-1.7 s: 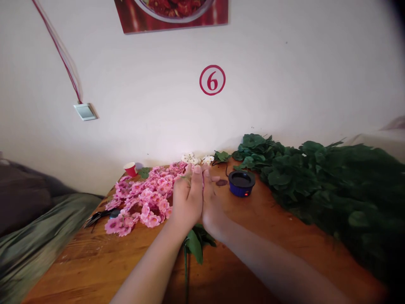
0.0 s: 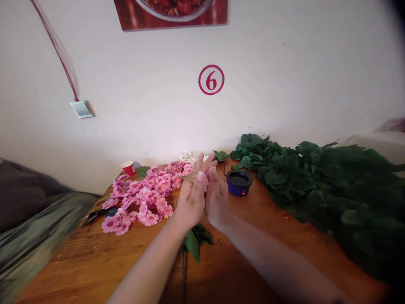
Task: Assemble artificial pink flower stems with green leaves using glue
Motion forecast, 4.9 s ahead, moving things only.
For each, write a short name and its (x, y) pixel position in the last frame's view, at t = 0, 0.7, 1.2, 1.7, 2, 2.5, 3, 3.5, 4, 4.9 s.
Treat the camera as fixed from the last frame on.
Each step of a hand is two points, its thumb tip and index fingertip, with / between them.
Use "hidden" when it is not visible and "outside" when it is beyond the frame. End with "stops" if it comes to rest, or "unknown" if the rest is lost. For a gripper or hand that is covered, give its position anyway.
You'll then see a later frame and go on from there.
green leafy stem: (192, 239) (189, 239) (193, 244) (192, 246) (192, 246) (192, 245) (192, 251) (194, 262) (190, 270) (192, 275)
pink flower cluster: (206, 180) (321, 148) (248, 157) (236, 174) (235, 173) (238, 169) (246, 155) (243, 169) (231, 209) (232, 207)
left hand: (203, 172)/(222, 172) (178, 198)/(175, 197) (195, 211)/(191, 219) (197, 213)/(194, 218) (197, 213)/(194, 220) (195, 211)/(191, 220) (195, 211)/(193, 222) (195, 216)/(195, 221) (206, 229)/(204, 235) (208, 231)/(205, 237)
right hand: (209, 167)/(198, 185) (327, 124)/(309, 148) (249, 150)/(249, 161) (233, 166)/(240, 175) (233, 168)/(240, 176) (236, 163)/(241, 172) (251, 150)/(247, 158) (240, 154)/(239, 168) (227, 199)/(226, 207) (227, 198)/(227, 206)

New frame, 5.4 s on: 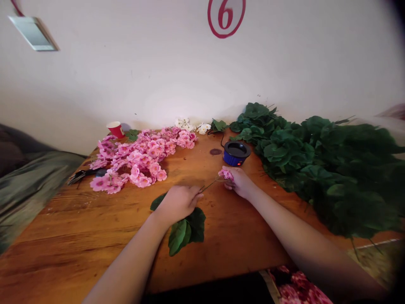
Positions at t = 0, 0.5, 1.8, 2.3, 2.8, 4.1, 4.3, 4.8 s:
green leafy stem: (182, 228) (183, 228) (183, 228) (183, 229) (183, 227) (172, 218) stops
pink flower cluster: (226, 175) (227, 175) (227, 175) (226, 175) (226, 175) (222, 186) (222, 187) (219, 188)
right hand: (222, 167)/(220, 174) (222, 167)/(220, 174) (222, 167)/(222, 174) (222, 167)/(221, 175) (222, 167)/(221, 176) (213, 187)/(217, 191) (212, 188)/(217, 194) (209, 189)/(214, 192)

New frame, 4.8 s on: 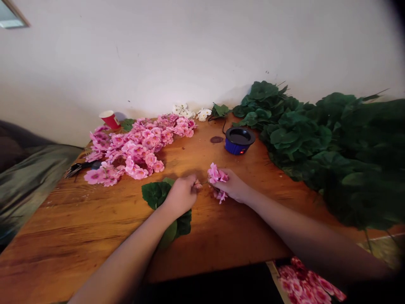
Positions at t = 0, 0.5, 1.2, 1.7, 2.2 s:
green leafy stem: (168, 212) (172, 213) (178, 203) (174, 198) (175, 199)
pink flower cluster: (218, 180) (220, 176) (223, 167) (202, 153) (202, 158)
left hand: (195, 186)/(196, 191) (200, 184)/(198, 190) (189, 182)/(184, 187) (179, 177)/(177, 182) (182, 179)/(180, 183)
right hand: (206, 182)/(212, 184) (209, 177)/(216, 182) (215, 166)/(219, 169) (206, 160)/(209, 147) unknown

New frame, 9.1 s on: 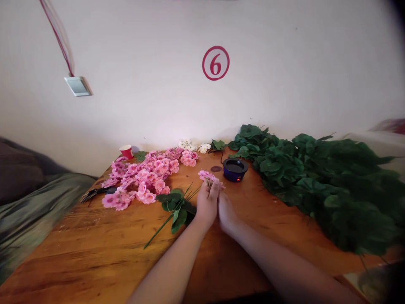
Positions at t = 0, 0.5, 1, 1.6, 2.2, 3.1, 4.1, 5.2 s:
green leafy stem: (177, 208) (177, 208) (177, 208) (177, 208) (177, 208) (184, 216) stops
pink flower cluster: hidden hidden hidden hidden (213, 188) (247, 142) (240, 162) (244, 139)
left hand: (218, 179)/(219, 187) (214, 181)/(220, 190) (216, 179)/(221, 183) (205, 179)/(215, 187) (206, 177)/(219, 178) (190, 191)/(189, 196) stops

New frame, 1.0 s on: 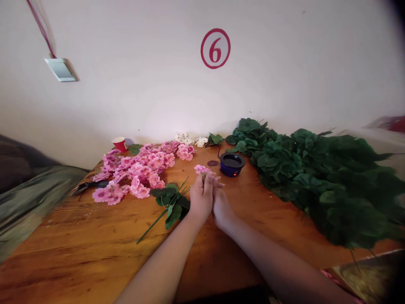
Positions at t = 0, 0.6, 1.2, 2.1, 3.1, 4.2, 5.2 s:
green leafy stem: (171, 203) (171, 203) (171, 203) (178, 211) stops
pink flower cluster: hidden hidden (209, 184) (246, 136) (237, 156) (242, 132) (230, 149)
left hand: (212, 174)/(217, 178) (200, 174)/(211, 183) (201, 172)/(215, 173) (184, 186)/(184, 191) (185, 186)/(185, 191) (186, 186)/(183, 191) (188, 187)/(184, 197)
right hand: (212, 179)/(201, 180) (202, 181)/(193, 187) (213, 176)/(204, 186) (246, 126)/(247, 143) (233, 151)/(238, 160) (243, 126)/(240, 140) (225, 140)/(231, 153)

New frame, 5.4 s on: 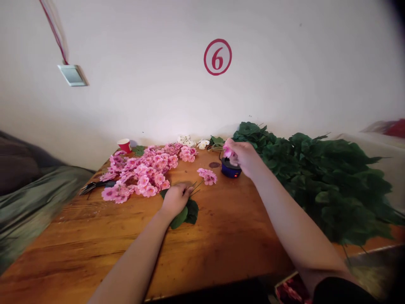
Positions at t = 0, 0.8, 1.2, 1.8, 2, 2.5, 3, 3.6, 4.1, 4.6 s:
pink flower cluster: (208, 176) (210, 176) (209, 176) (209, 176) (209, 176) (209, 176) (213, 177) (213, 179) stops
pink flower cluster: (230, 152) (218, 186) (218, 185) (218, 186) (218, 186) (217, 184) (216, 188) stops
left hand: (192, 188)/(189, 196) (197, 194)/(193, 199) (196, 194)/(193, 199) (196, 193)/(193, 199) (197, 193)/(193, 199) (197, 193)/(194, 199) (200, 195)/(196, 201) (201, 197)/(200, 203) (199, 199)/(200, 203) (197, 201)/(201, 204)
right hand: (226, 143)/(229, 156) (217, 176)/(220, 189) (216, 177)/(220, 189) (216, 177)/(222, 188) (216, 177)/(221, 189) (214, 179)/(217, 189) (211, 188)/(211, 189) (210, 192)/(212, 193) stops

